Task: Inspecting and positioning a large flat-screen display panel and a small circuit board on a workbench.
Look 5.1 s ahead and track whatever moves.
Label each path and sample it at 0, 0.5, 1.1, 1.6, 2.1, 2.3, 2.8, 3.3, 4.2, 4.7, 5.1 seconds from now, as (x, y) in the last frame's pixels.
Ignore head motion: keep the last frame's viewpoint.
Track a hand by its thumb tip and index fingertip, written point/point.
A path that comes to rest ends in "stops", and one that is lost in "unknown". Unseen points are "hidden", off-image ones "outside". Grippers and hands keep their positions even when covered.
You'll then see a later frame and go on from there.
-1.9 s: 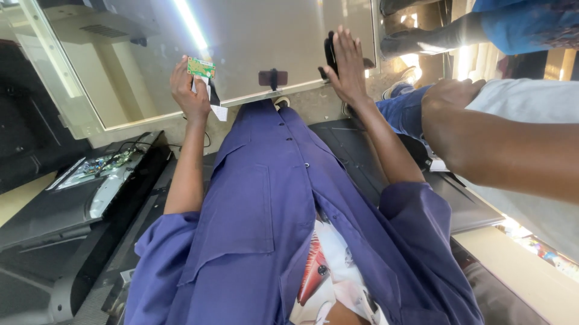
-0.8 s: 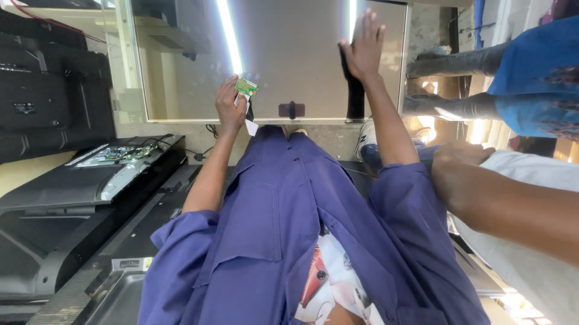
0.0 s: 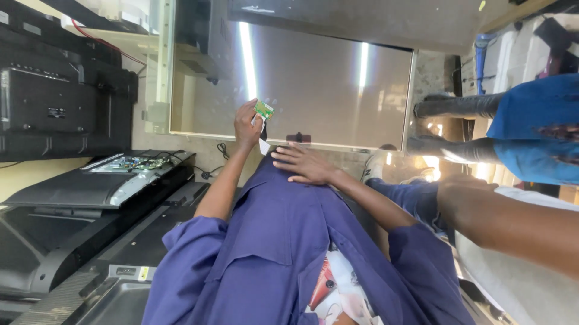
small green circuit board with white ribbon cable: (263, 110) (261, 107) (261, 105) (269, 111) (268, 110) (268, 110) (268, 108) (268, 110) (269, 110) (259, 107) (247, 104)
left hand: (258, 113)/(262, 107) (257, 110)/(259, 103) (258, 108)/(261, 100) (261, 114)/(265, 111) (260, 113)/(268, 107) (260, 112)/(267, 106) (260, 111)/(267, 106) (259, 113)/(267, 104) (259, 113)/(267, 107) (251, 112)/(258, 105) (241, 107)/(247, 109)
right hand: (287, 177)/(275, 155) (294, 170)/(288, 146) (284, 150)/(283, 134) (386, 163)/(392, 157) (393, 149)/(402, 147) (398, 149)/(399, 146) (396, 147)/(401, 143) (405, 146)/(400, 144) (410, 146)/(399, 147) (382, 154)/(407, 147) (374, 150)/(399, 143)

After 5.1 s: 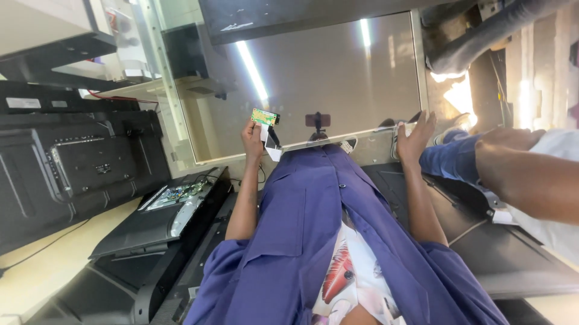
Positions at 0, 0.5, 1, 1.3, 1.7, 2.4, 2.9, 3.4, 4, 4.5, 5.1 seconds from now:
large glossy display panel with silver edge: (294, 77) (297, 80) (293, 78) (297, 73) (287, 83) (286, 99) stops
left hand: (259, 123)/(265, 122) (252, 120)/(254, 125) (258, 117)/(251, 113) (270, 118)/(260, 104) (367, 138)/(382, 121) (371, 132)/(397, 125) (370, 131)/(397, 125) (369, 133)/(398, 125) (370, 137)/(397, 124) (370, 138)/(397, 123) (441, 145)/(441, 150)
right hand: (401, 123)/(426, 108) (400, 126)/(425, 111) (401, 126)/(426, 110) (402, 125)/(426, 112) (401, 125)/(426, 112) (419, 118)/(425, 105) (424, 115)/(423, 105) (424, 111)/(423, 106) (423, 108)/(422, 107) (420, 110)/(422, 108) (415, 111)/(419, 108)

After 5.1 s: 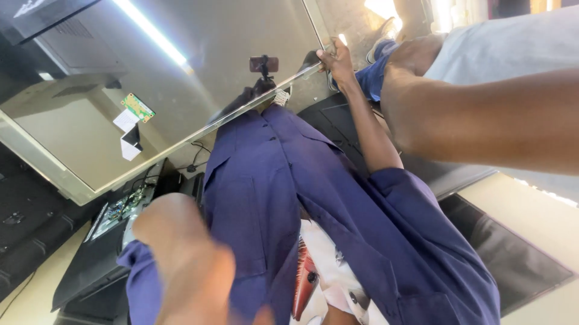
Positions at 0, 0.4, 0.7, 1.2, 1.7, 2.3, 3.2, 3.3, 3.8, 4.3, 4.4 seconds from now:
large glossy display panel with silver edge: (167, 70) (164, 65) (162, 66) (159, 66) (159, 70) (169, 76) (177, 81) stops
left hand: (321, 113)/(327, 116) (300, 104)/(305, 107) (188, 94)/(199, 97) (285, 81)/(288, 86) (293, 70)/(295, 66) (288, 77)/(313, 62) (292, 77)/(315, 60) (292, 78)/(314, 61) (296, 84)/(316, 59) stops

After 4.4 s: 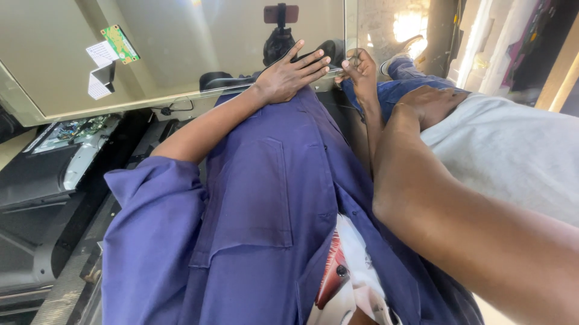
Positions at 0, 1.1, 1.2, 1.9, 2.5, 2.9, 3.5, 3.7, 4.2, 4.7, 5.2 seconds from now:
right hand: (341, 61)/(346, 57) (340, 62)/(346, 59) (340, 61)/(346, 59) (339, 60)/(347, 60) (351, 61)/(368, 34) (349, 83)/(370, 54) (332, 78)/(342, 43) (363, 51)/(387, 27) (342, 54)/(344, 42) (338, 57)/(342, 41) (343, 42)/(345, 53)

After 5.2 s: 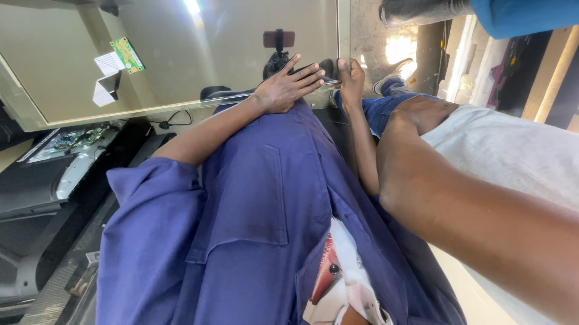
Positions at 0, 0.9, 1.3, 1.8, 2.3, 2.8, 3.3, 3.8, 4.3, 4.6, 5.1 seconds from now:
large glossy display panel with silver edge: (180, 42) (180, 42) (179, 43) (179, 42) (178, 41) (178, 34) (178, 31) stops
left hand: (298, 96)/(325, 82) (297, 98)/(325, 81) (296, 97)/(324, 81) (296, 98)/(324, 82) (295, 97)/(323, 80) (313, 86)/(323, 75) (343, 57)/(348, 16) (341, 58)/(349, 18) (339, 54)/(350, 19) (345, 61)/(349, 19) (351, 61)/(350, 19)
right hand: (340, 58)/(342, 69) (334, 70)/(337, 66) (336, 62)/(338, 69) (337, 67)/(338, 71) (335, 69)/(337, 68) (329, 72)/(337, 62) stops

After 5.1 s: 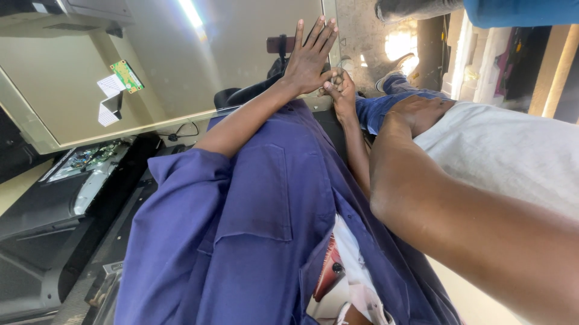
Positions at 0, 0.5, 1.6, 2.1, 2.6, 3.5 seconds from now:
left hand: (343, 68)/(339, 27) (336, 66)/(338, 27) (335, 61)/(337, 27) (332, 57)/(338, 26) (334, 59)/(339, 25) (335, 65)/(339, 27)

